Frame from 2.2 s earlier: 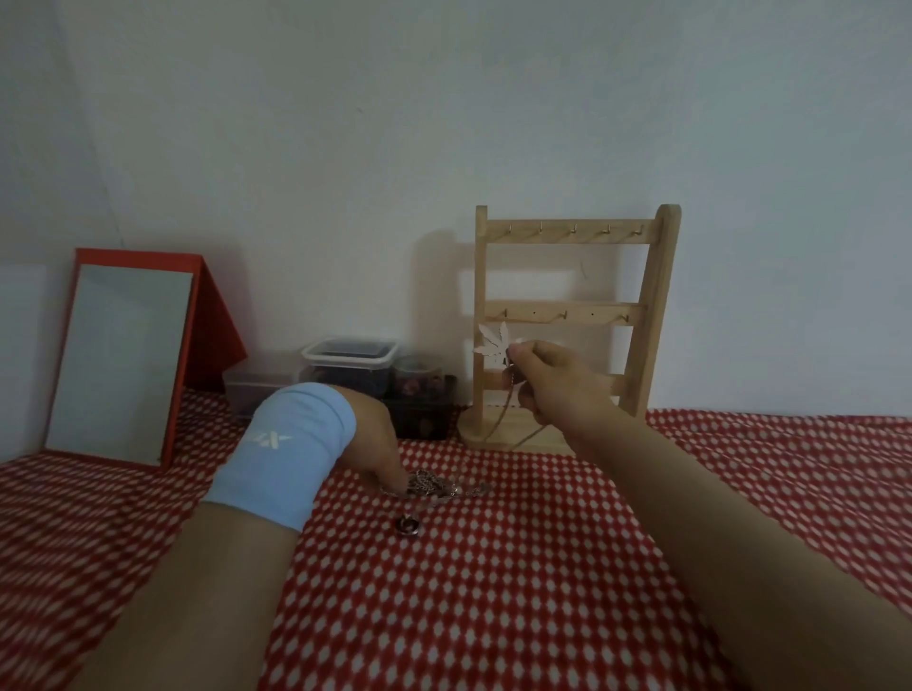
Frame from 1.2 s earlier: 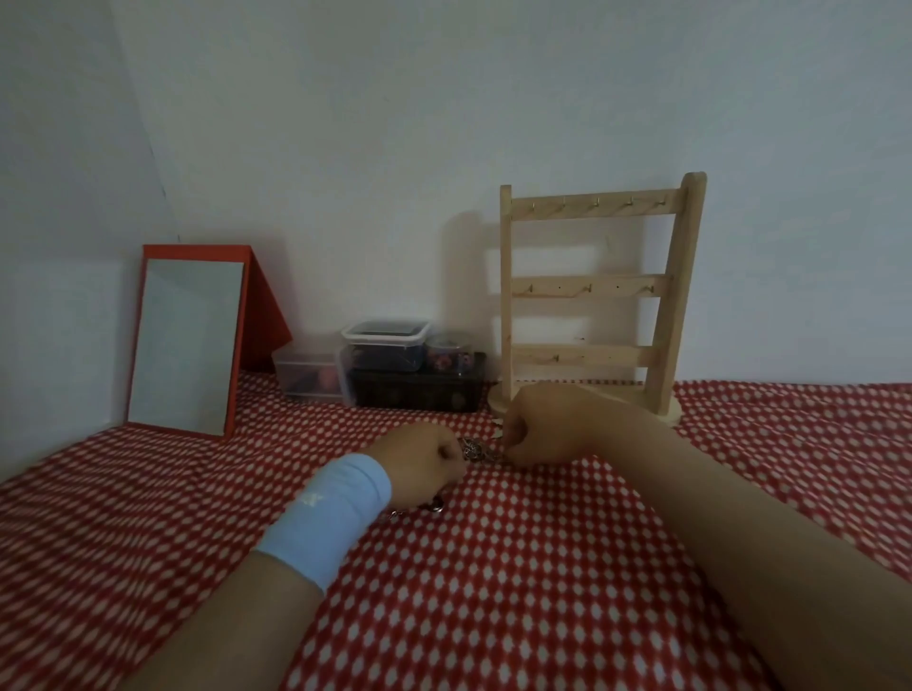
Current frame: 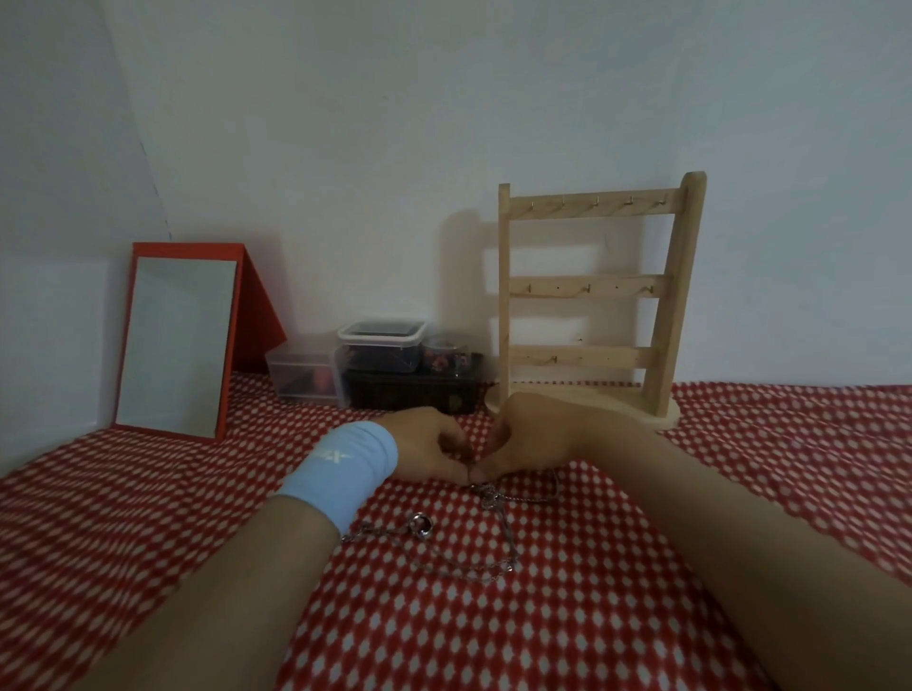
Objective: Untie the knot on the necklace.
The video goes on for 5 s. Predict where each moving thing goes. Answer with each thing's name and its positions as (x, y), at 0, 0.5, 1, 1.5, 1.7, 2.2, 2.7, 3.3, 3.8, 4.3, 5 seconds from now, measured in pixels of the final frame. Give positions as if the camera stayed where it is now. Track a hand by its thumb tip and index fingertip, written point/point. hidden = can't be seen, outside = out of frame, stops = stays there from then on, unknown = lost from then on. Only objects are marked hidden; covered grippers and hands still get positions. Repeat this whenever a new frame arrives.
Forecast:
silver chain necklace with ring pendant: (442, 541) (444, 530) (439, 527) (438, 521) (438, 521) (442, 518) (443, 521) (448, 516) (440, 511) stops
tangled chain necklace with leaf pendant: (496, 487) (459, 437) (458, 446) (464, 446) (473, 451) (491, 444) (493, 448) (492, 452) (463, 447) (437, 452) (437, 454)
left hand: (475, 478)/(471, 458) (448, 402)/(447, 414) (462, 455)/(470, 440) (431, 433)/(436, 429) (442, 434)/(451, 422) (472, 430)/(473, 434) (475, 451)/(475, 458) (503, 431)/(484, 445) (466, 403)/(472, 425) (414, 398)/(428, 393) (395, 419)/(415, 416)
right hand: (466, 473)/(486, 470) (478, 416)/(476, 427) (466, 462)/(468, 458) (504, 452)/(503, 454) (503, 453)/(500, 455) (518, 429)/(495, 424) (496, 431)/(509, 443) (496, 435)/(499, 435) (501, 420)/(507, 430) (497, 440)/(501, 449) (429, 411)/(430, 417)

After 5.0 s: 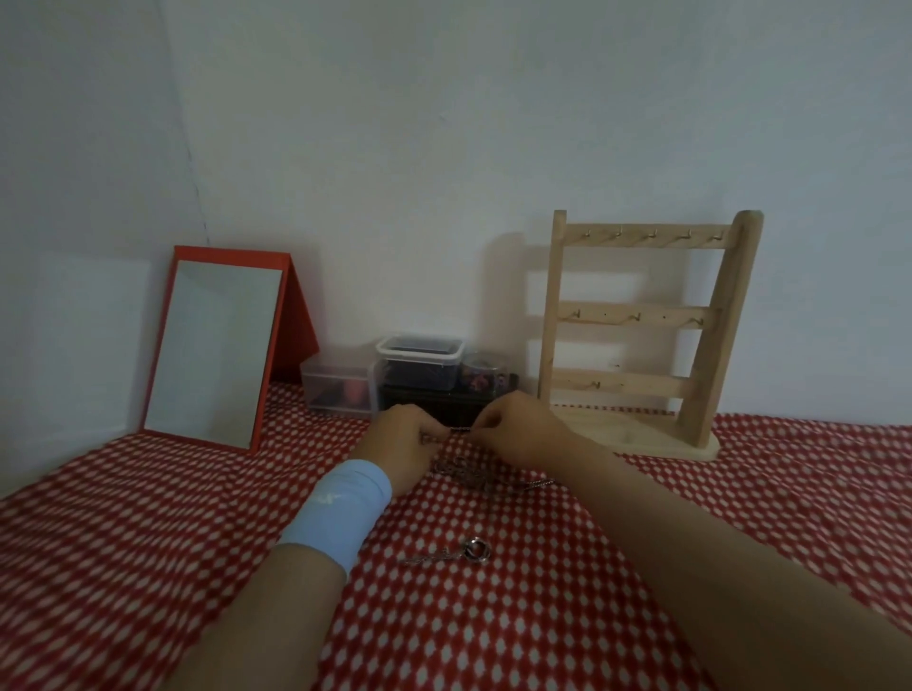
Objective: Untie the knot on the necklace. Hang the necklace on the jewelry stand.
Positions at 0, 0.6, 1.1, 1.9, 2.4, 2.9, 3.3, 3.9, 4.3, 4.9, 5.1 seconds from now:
silver chain necklace with ring pendant: (476, 539) (473, 539) (478, 523) (494, 510) (446, 442) (449, 464) (481, 444) (580, 413) (662, 405) (727, 348) (677, 316)
tangled chain necklace with leaf pendant: (482, 477) (488, 483) (554, 462) (566, 456) (564, 468) (553, 479) stops
left hand: (436, 439)/(455, 437) (415, 444)/(424, 446) (401, 456)/(420, 447) (458, 453)/(458, 463) (373, 394)/(377, 401) (481, 398)/(488, 407) (512, 373)/(516, 389) (541, 351)/(549, 369) (620, 300)/(624, 321) (609, 227)/(615, 237) (598, 194)/(604, 183)
right hand: (468, 432)/(467, 437) (441, 469)/(470, 452) (522, 380)/(510, 400) (533, 365)/(529, 403) (527, 388)/(539, 440) (497, 404)/(487, 404) (512, 397)/(514, 406) (593, 363)/(585, 372) (652, 325)/(639, 340) (711, 275)/(748, 314) (717, 294)/(729, 317)

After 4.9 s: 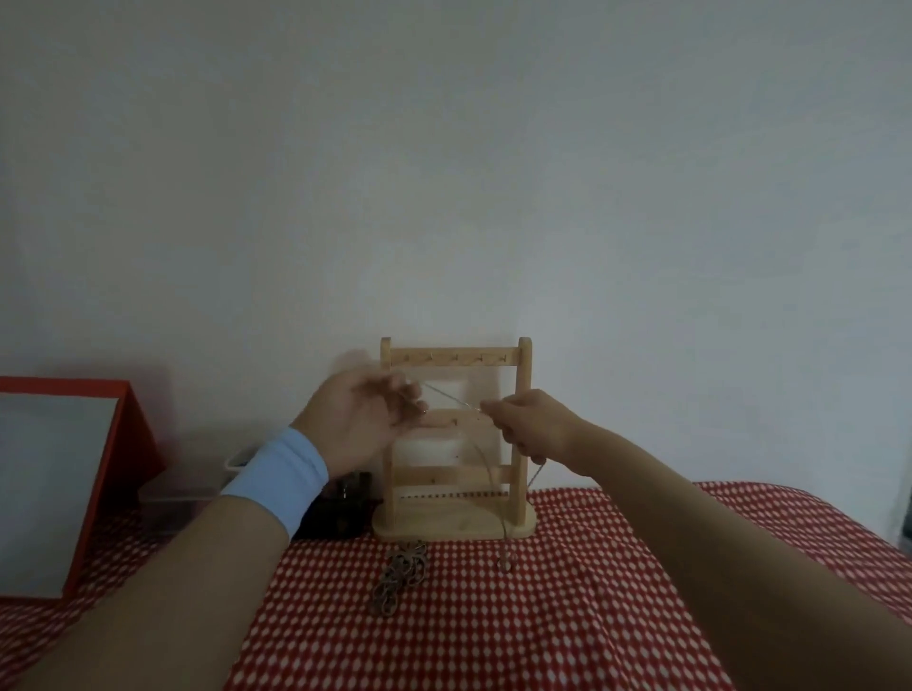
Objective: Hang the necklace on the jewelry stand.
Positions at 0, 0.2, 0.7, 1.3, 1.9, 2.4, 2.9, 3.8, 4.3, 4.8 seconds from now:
silver chain necklace with ring pendant: (487, 463) (458, 437) (468, 418) (509, 415) (516, 394) (505, 412) (500, 410) (495, 408) (495, 422) (495, 422)
left hand: (397, 375)/(395, 387) (392, 346)/(395, 339) (473, 364)/(477, 325) (493, 363)/(494, 365) (470, 345)/(477, 365) (476, 391)/(474, 416) (496, 410)/(492, 432) (471, 419)/(467, 435) (408, 586)/(388, 580) (403, 562)/(394, 552)
right hand: (483, 401)/(506, 432) (492, 413)/(497, 434) (480, 356)/(487, 340) (494, 357)/(497, 376) (525, 344)/(519, 363) (509, 390)/(510, 410) (503, 413)/(518, 444) (483, 432)/(496, 452) (412, 576)/(396, 554) (413, 563)/(398, 546)

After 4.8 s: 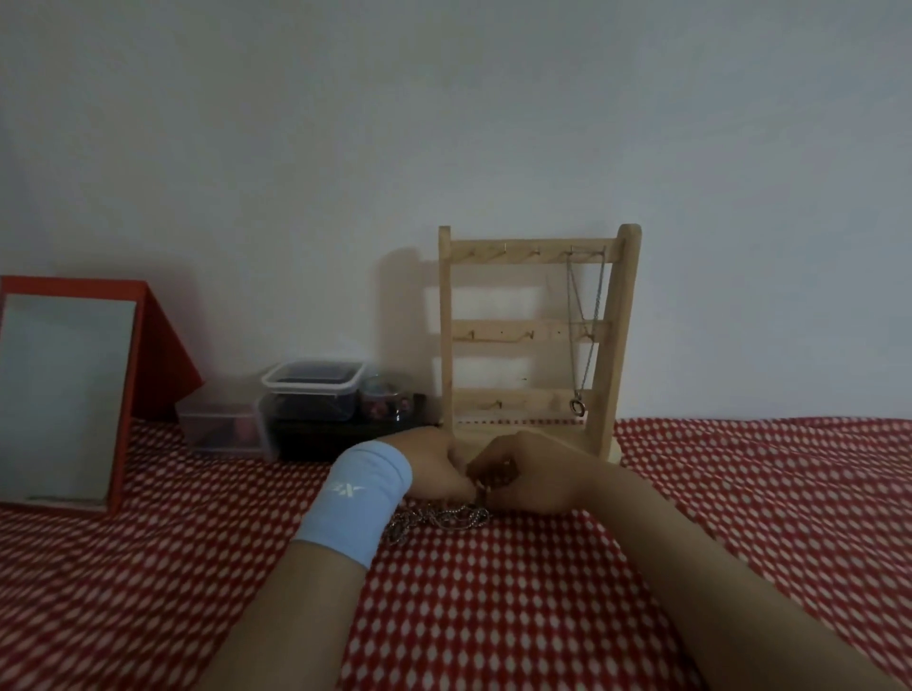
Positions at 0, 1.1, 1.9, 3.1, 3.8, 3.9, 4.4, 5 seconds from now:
tangled chain necklace with leaf pendant: (446, 514) (448, 475) (480, 505) (489, 509) (497, 489) (499, 487) (501, 490) (494, 471)
left hand: (471, 498)/(458, 485) (427, 468)/(422, 482) (488, 485)/(496, 470) (468, 489)/(472, 462) (470, 455)/(477, 446) (462, 452)/(472, 436) (460, 454)/(477, 453) (440, 398)/(467, 410)
right hand: (483, 499)/(463, 479) (516, 396)/(513, 409) (477, 458)/(479, 476) (460, 484)/(462, 488) (479, 436)/(475, 456) (479, 436)/(474, 451) (487, 424)/(484, 442) (500, 410)/(481, 421)

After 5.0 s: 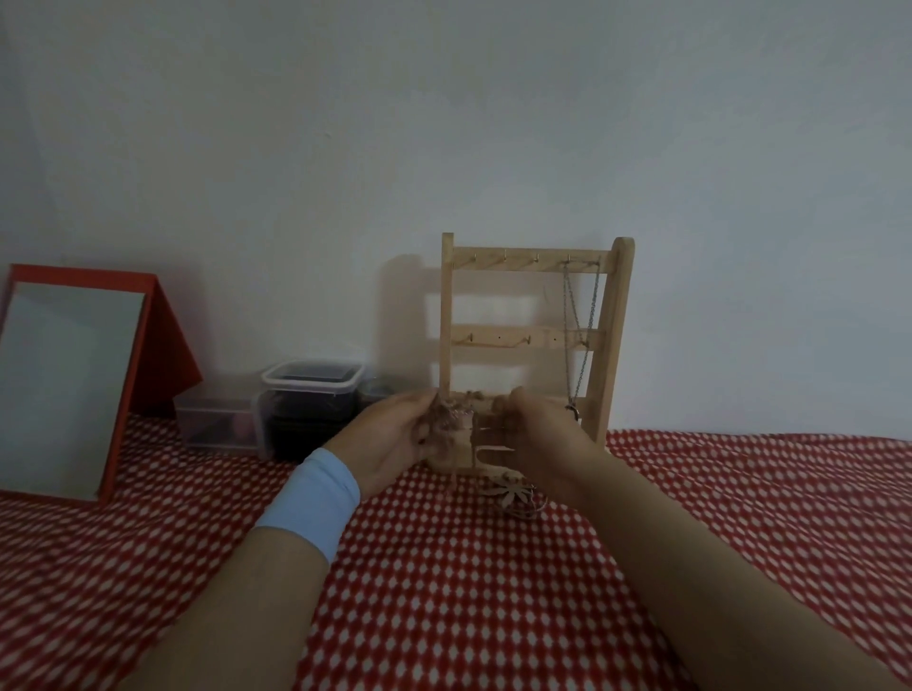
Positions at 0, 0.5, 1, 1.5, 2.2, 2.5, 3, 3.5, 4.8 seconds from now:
tangled chain necklace with leaf pendant: (487, 467) (488, 472) (492, 481) (486, 490) (487, 496) (483, 499) (480, 490) (486, 495) (477, 495)
left hand: (437, 395)/(463, 406) (450, 405)/(479, 412) (465, 418)/(465, 422) (466, 428)/(472, 427) (474, 452)/(474, 457) (471, 438)/(469, 451) (465, 421)/(470, 436) (458, 437)/(462, 430) (469, 438)/(477, 426)
right hand: (495, 408)/(477, 419) (475, 426)/(459, 435) (477, 422)/(463, 413) (472, 429)/(474, 432) (476, 440)/(479, 462) (476, 437)/(476, 464) (472, 422)/(460, 439) (466, 440)/(468, 448) (475, 434)/(470, 442)

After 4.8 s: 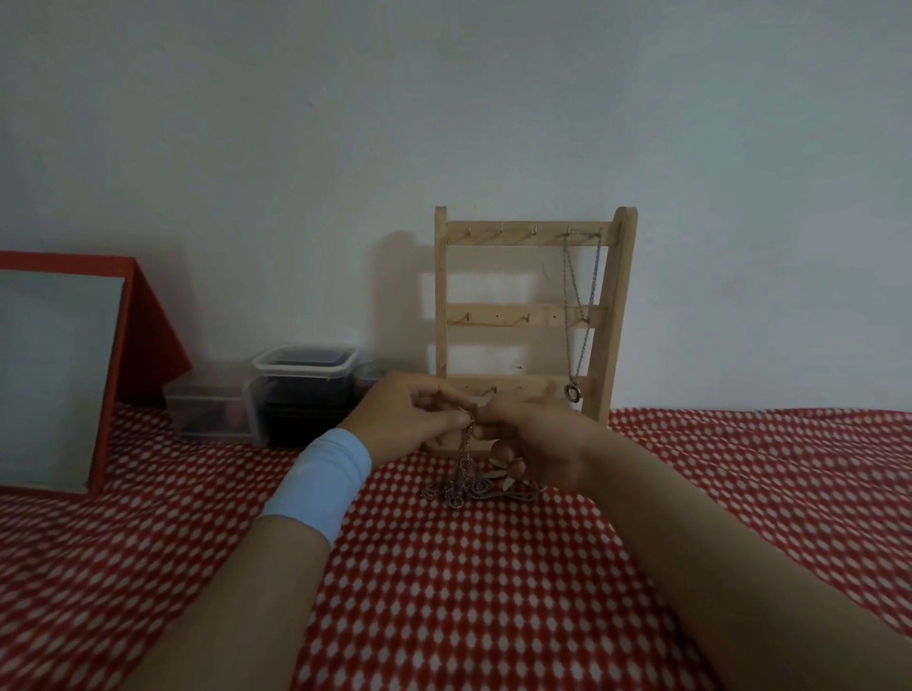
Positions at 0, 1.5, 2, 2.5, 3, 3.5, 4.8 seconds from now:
tangled chain necklace with leaf pendant: (477, 477) (498, 465) (501, 473) (492, 468) (489, 464) stops
left hand: (467, 420)/(475, 407) (467, 417)/(474, 408) (459, 403)/(462, 395) (453, 401)/(453, 407) (463, 413)/(473, 408) (453, 418)/(462, 407) (454, 392)/(465, 397)
right hand: (474, 415)/(469, 423) (490, 377)/(477, 394) (467, 411)/(468, 422) (466, 409)/(460, 428) (463, 392)/(443, 419) (471, 406)/(457, 412) (470, 416)/(478, 406)

